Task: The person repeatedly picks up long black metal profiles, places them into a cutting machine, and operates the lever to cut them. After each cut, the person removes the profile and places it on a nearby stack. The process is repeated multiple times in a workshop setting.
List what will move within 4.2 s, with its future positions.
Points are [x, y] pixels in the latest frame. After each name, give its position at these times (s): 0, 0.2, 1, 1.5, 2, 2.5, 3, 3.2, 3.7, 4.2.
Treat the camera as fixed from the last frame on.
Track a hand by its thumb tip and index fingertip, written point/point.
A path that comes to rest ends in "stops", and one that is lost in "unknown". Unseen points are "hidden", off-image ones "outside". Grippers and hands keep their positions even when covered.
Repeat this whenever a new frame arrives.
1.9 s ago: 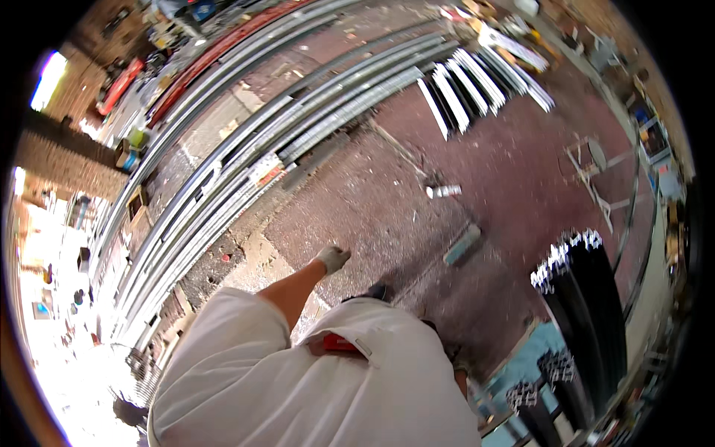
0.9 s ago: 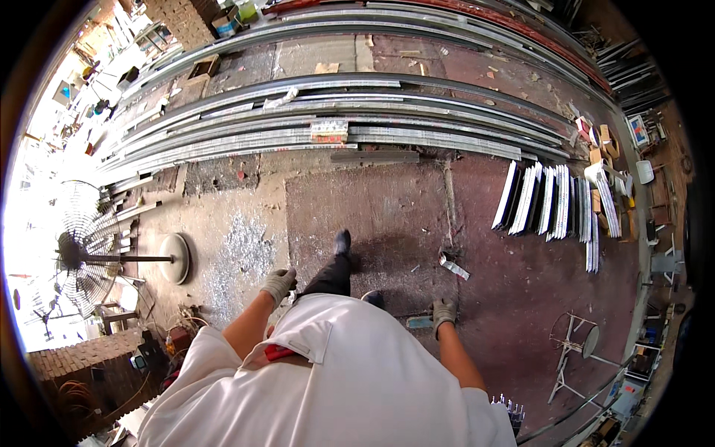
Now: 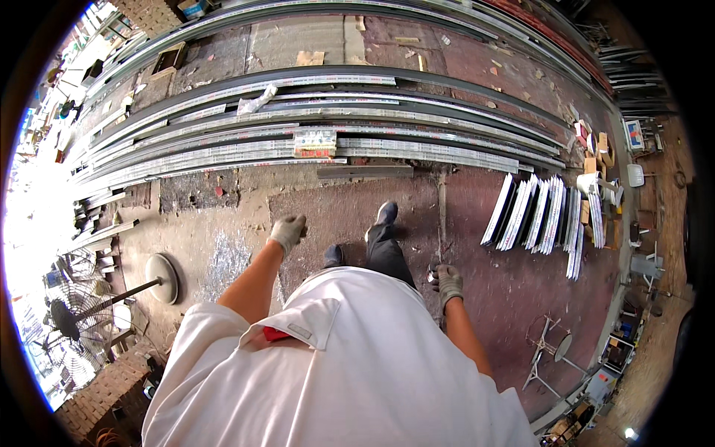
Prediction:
left hand: [304, 215]/[305, 222] [298, 238]/[298, 247] [324, 154]/[325, 163] [316, 91]/[317, 99] [288, 5]/[290, 12] [279, 26]/[286, 29] outside outside [246, 2]/[251, 4] outside
right hand: [440, 264]/[438, 268] [443, 249]/[439, 253] [464, 144]/[464, 148] [468, 109]/[466, 114] outside [405, 12]/[405, 17] outside outside outside outside

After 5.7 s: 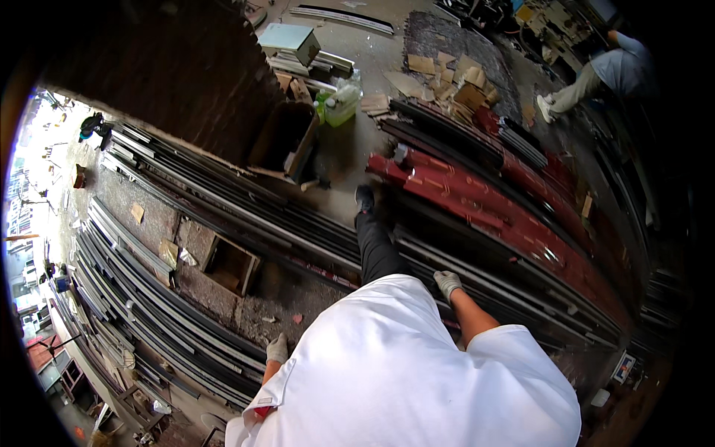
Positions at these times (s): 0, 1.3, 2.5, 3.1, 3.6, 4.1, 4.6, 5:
long black metal profile: [342, 17] [342, 17] [342, 17] [342, 17] [342, 17] [342, 17] [357, 22] [354, 24]
left hand: [284, 330]/[288, 334] [346, 49]/[345, 56] [361, 7]/[360, 14] outside outside [361, 13]/[360, 19] [357, 21]/[358, 26] [356, 24]/[356, 27]
right hand: [435, 270]/[435, 274] [445, 141]/[441, 147] [463, 21]/[462, 24] [446, 9]/[447, 15] outside/[431, 2] [399, 15]/[401, 19] [386, 29]/[391, 31] [387, 32]/[390, 35]

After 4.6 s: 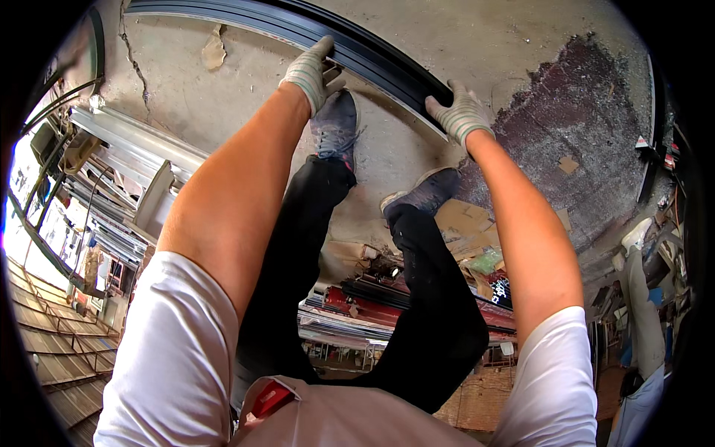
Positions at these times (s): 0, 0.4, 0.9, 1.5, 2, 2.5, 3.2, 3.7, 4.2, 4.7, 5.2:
long black metal profile: [331, 31] [320, 31] [289, 48] [341, 241] outside outside outside [431, 431] [400, 421] [392, 421] [366, 413]
long black metal profile: [315, 38] [308, 42] [279, 62] [322, 230] outside outside outside [425, 431] [399, 423] [395, 421] [367, 413]
left hand: [330, 38]/[334, 52] [326, 41]/[328, 46] [285, 60]/[301, 61] [309, 200]/[353, 182] outside outside outside outside [458, 438]/[451, 431] [437, 428]/[430, 422] [410, 420]/[405, 415]
right hand: [432, 102]/[455, 84] [435, 98]/[444, 88] [407, 138]/[424, 115] [459, 338]/[486, 320] outside/[489, 438] [420, 446]/[431, 426] [349, 443]/[353, 418] [321, 417]/[325, 397] [290, 412]/[293, 401] [287, 423]/[287, 413] [287, 404]/[287, 398]

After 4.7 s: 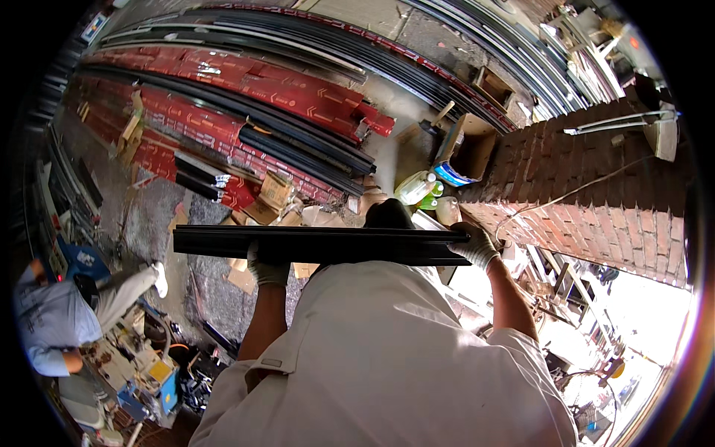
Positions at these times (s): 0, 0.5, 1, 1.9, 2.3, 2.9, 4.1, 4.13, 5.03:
long black metal profile: [322, 240] [349, 172] [415, 50] outside outside outside outside outside outside
long black metal profile: [322, 253] [350, 181] [418, 56] outside outside outside outside outside outside
left hand: [255, 241]/[263, 231] [272, 176]/[281, 167] [334, 46]/[339, 43] outside outside outside outside outside outside
right hand: [451, 247]/[452, 230] [462, 179]/[461, 163] [494, 70]/[490, 58] [498, 19]/[497, 15] outside outside outside outside outside

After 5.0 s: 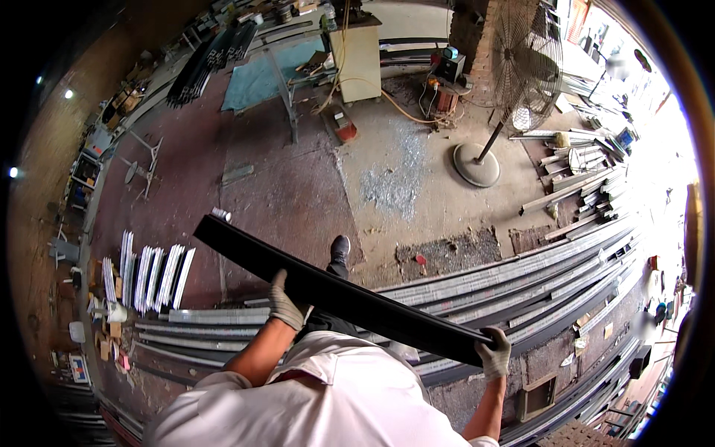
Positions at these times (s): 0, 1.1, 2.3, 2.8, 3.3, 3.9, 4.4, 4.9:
long black metal profile: [337, 294] [344, 82] [307, 34] [299, 43] [293, 44] [294, 48] [297, 34] [325, 28]
long black metal profile: [333, 303] [340, 81] [303, 35] [295, 44] [288, 45] stops
left hand: [285, 269]/[299, 267] [325, 68]/[329, 71] [314, 41]/[315, 47] [301, 49]/[295, 55] [290, 50]/[282, 59] [280, 57]/[281, 55] [294, 40]/[297, 51] [314, 24]/[315, 30]
right hand: [478, 342]/[484, 332] [442, 127]/[448, 128] [331, 57]/[333, 56] [325, 64]/[328, 65] [338, 66]/[338, 68] [304, 43]/[304, 47] [306, 38]/[310, 41] [373, 40]/[372, 39]

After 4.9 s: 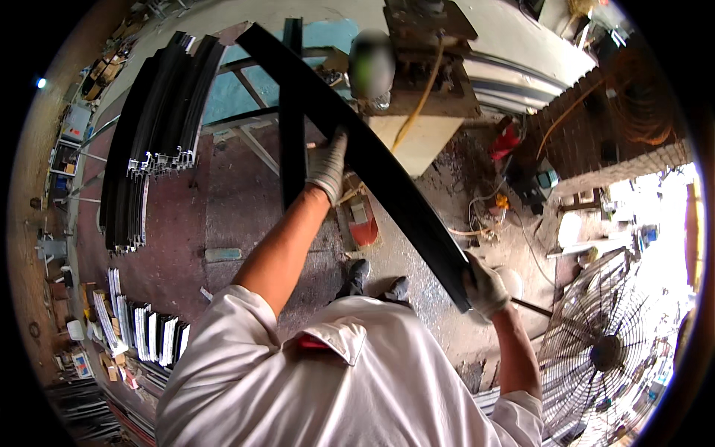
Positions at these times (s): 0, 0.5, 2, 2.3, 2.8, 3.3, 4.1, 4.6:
long black metal profile: [369, 156] [431, 251] [474, 198] stops
left hand: [340, 130]/[342, 134] [423, 221]/[419, 216] [467, 157]/[460, 164] [462, 149]/[444, 158] [462, 147]/[442, 158] [468, 150]/[450, 155] [468, 151]/[455, 157] [465, 152]/[448, 158]
right hand: [466, 273]/[465, 254] [484, 367]/[484, 361] [494, 294]/[496, 278] [494, 289]/[495, 273] [493, 285]/[495, 272] [493, 286]/[498, 272] [493, 285]/[495, 273] [490, 286]/[492, 275]

